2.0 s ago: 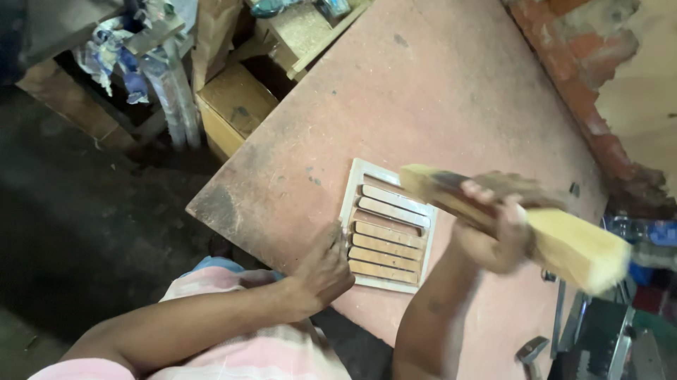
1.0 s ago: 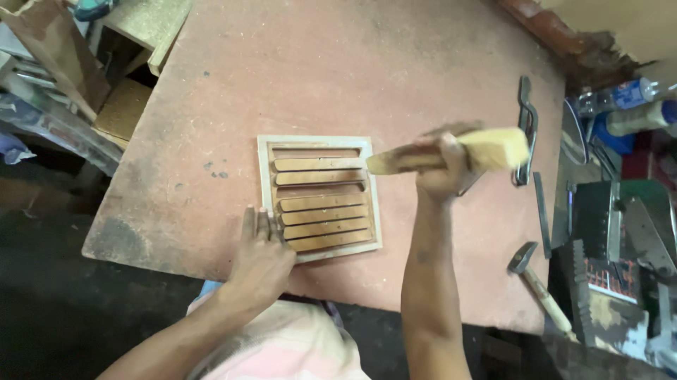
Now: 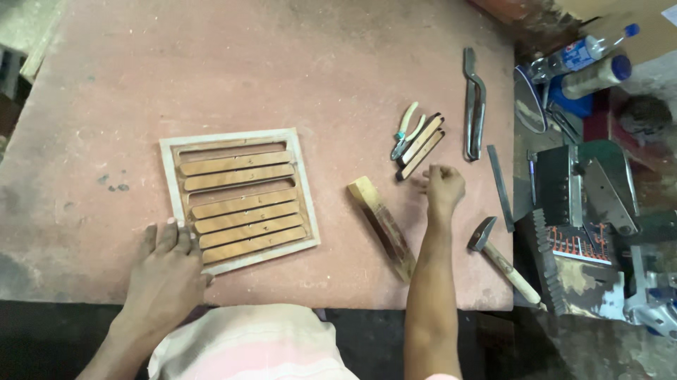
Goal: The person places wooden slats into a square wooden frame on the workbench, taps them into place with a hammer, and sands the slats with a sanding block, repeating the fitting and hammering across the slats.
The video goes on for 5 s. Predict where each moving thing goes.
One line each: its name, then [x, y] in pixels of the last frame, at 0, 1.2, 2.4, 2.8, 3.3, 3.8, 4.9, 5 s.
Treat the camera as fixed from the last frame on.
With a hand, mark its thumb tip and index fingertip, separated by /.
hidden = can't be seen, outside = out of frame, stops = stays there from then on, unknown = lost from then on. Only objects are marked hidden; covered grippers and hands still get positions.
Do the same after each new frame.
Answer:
long wooden block with dark middle: [382, 229] [382, 229] [382, 229] [382, 229] [382, 229] [382, 229] [243, 201] [223, 203]
rounded wooden slat: [422, 155] [299, 249] [339, 225] hidden hidden hidden hidden hidden
black metal strip loop: [424, 157] [296, 229] [274, 208] [262, 204] [255, 189] [244, 190] stops
left hand: [208, 280]/[192, 229] [288, 273]/[290, 259] [271, 250]/[262, 231] [224, 221]/[233, 206] [209, 209]/[202, 187] [208, 230]/[185, 198] [202, 267]/[193, 211] [205, 275]/[192, 208]
right hand: [432, 162]/[430, 167] [306, 237]/[300, 225] [281, 257]/[291, 221] [285, 198]/[279, 183] [295, 185]/[293, 171] [290, 183]/[287, 169] [261, 232]/[255, 185] [241, 222]/[230, 182]

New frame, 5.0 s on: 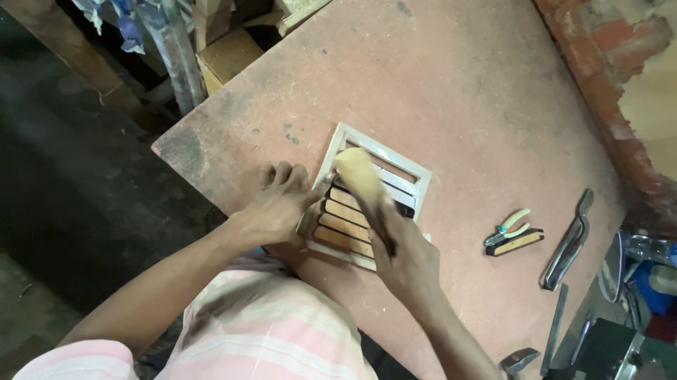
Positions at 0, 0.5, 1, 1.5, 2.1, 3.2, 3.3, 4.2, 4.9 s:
long wooden block with dark middle: [372, 206] [386, 205] [389, 233] [405, 200] [438, 217] [454, 232] stops
rounded wooden slat: hidden hidden hidden hidden hidden [427, 277] [423, 277] [451, 206] [396, 198]
left hand: [298, 246]/[323, 189] [303, 249]/[332, 182] [303, 238]/[309, 221] [299, 237]/[310, 212] [302, 249]/[310, 220] [344, 273]/[375, 216] [340, 273]/[369, 218] [341, 273]/[372, 217] [348, 255]/[363, 222]
right hand: [374, 228]/[391, 195] [381, 236]/[403, 199] [384, 267]/[400, 222] [395, 238]/[415, 206] [424, 245]/[457, 225] [416, 276]/[413, 245] [422, 276]/[410, 252] [405, 221]/[417, 210] [400, 221]/[401, 208]

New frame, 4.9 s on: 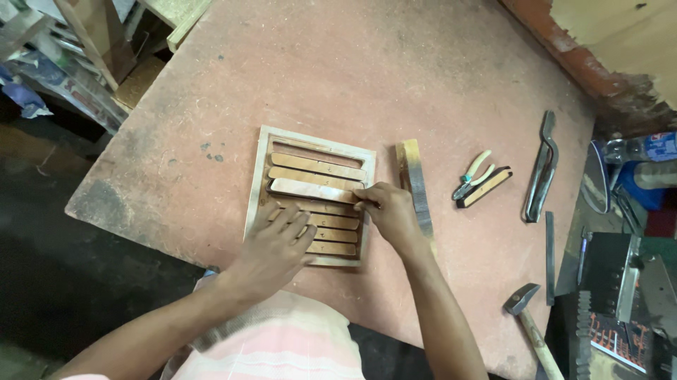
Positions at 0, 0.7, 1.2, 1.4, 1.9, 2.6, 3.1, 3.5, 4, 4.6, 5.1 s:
square wooden frame with slats: [311, 197] [311, 197] [311, 197] [305, 198] [299, 178] [291, 162] [288, 159] [289, 155] [285, 153] [286, 155] [291, 154]
long wooden block with dark middle: [416, 196] [416, 196] [415, 196] [364, 183] [390, 171] [553, 193] [420, 77] [383, 71] [371, 107] [377, 176] [414, 179]
rounded wooden slat: [315, 191] [312, 193] [300, 147] stops
left hand: [313, 254]/[317, 217] [274, 191]/[290, 184] [277, 267]/[275, 237] [273, 261]/[275, 231] [249, 217]/[248, 189] [228, 172]/[230, 147] [226, 173]/[228, 144] [224, 175]/[226, 145] [230, 171]/[224, 143] [239, 179]/[230, 147] [242, 180]/[231, 146]
right hand: [360, 203]/[357, 190] [355, 203]/[357, 187] [408, 219]/[407, 217] [386, 227]/[402, 196] [394, 219]/[413, 190] [437, 200]/[445, 178] [397, 166]/[410, 147] [379, 150]/[386, 142] [345, 160]/[352, 150] [387, 221]/[402, 214] [401, 219]/[419, 211]

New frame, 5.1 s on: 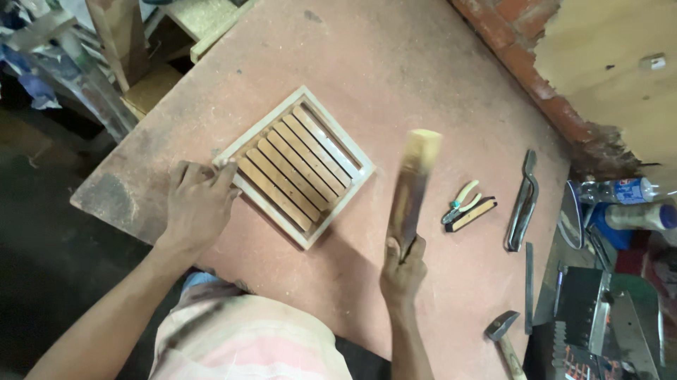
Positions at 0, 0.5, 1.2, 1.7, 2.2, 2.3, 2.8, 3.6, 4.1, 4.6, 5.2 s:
square wooden frame with slats: [295, 168] [294, 165] [293, 159] [292, 161] [313, 193] [321, 213] stops
long wooden block with dark middle: [409, 201] [416, 250] [415, 256] stops
rounded wooden slat: [472, 215] [472, 215] [471, 216] [458, 248] [365, 270] [361, 268] [344, 273] [368, 270] [365, 283] stops
black metal strip loop: [470, 212] [470, 212] [468, 214] [464, 247] [365, 270] [362, 268] [344, 269] [305, 198] [326, 171] stops
left hand: [245, 188]/[239, 155] [249, 204]/[241, 165] [334, 213]/[342, 189] [336, 216]/[344, 188] [283, 239]/[270, 183] [298, 275]/[284, 223] [321, 300]/[326, 285] [302, 226]/[305, 223] [276, 154]/[277, 140] [284, 165]/[303, 162] [283, 168]/[284, 169]
right hand: [392, 238]/[410, 233] [414, 285]/[427, 287] [475, 197]/[469, 209] [475, 234]/[462, 232] [368, 259]/[370, 253] [359, 260]/[370, 247] [359, 263]/[357, 258] [377, 278]/[380, 250] [376, 200]/[376, 183] [371, 176]/[365, 159] [361, 182]/[358, 166]

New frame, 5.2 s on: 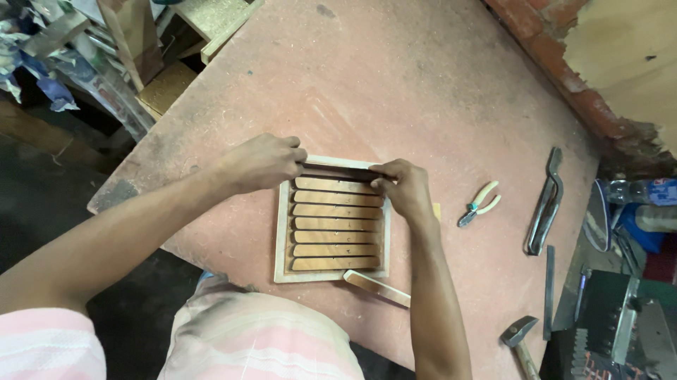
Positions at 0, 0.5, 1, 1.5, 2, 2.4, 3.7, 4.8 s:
long wooden block with dark middle: [436, 216] [427, 254] [430, 210] [402, 194] [490, 321] [456, 365] [462, 324] [391, 194]
rounded wooden slat: [379, 289] [379, 289] [379, 289] [379, 289] [379, 289] [376, 274] [349, 171] [339, 171]
left hand: [296, 172]/[297, 172] [287, 174]/[297, 172] [294, 173]/[291, 173] [290, 173]/[291, 173] [351, 260]/[370, 250] [376, 291]/[382, 271] [314, 173]/[313, 168] [309, 171]/[303, 169]
right hand: [375, 183]/[373, 167] [412, 269]/[440, 263] [420, 239]/[443, 224] [397, 215]/[424, 194] [445, 316]/[458, 310] [436, 340]/[442, 337] [440, 308]/[446, 307] [392, 227]/[416, 202]

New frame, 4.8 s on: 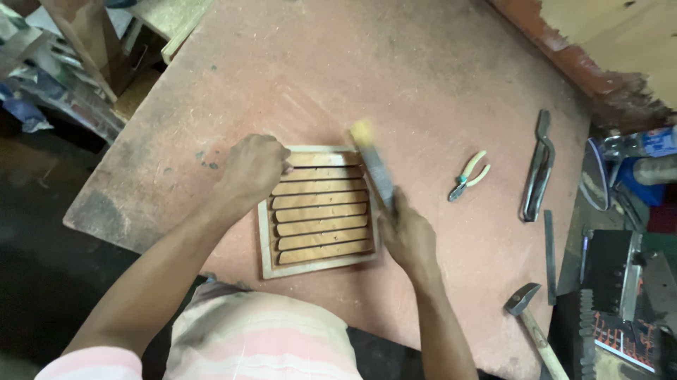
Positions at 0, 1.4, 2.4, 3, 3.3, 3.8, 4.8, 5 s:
square wooden frame with slats: [317, 210] [317, 216] [322, 220] [322, 218] [321, 215] [313, 216] [294, 153] [289, 143]
long wooden block with dark middle: [378, 177] [461, 205] [407, 178] [469, 162] [421, 184] [439, 221] stops
hammer with wooden handle: [533, 330] [533, 330] [533, 330] [533, 330] [533, 330] [533, 330] [529, 344] [438, 301]
left hand: [290, 164]/[283, 162] [274, 282]/[282, 250] [276, 290]/[282, 268] [279, 286]/[282, 262] [282, 282]/[281, 258] [281, 273]/[273, 253] [316, 210]/[305, 161] [292, 256]/[284, 249]
right hand: [382, 211]/[404, 183] [529, 254]/[537, 220] [411, 177]/[427, 154] [479, 144]/[498, 129] [434, 169]/[448, 153] [471, 237]/[487, 224] [487, 307]/[473, 308] [408, 275]/[408, 287]

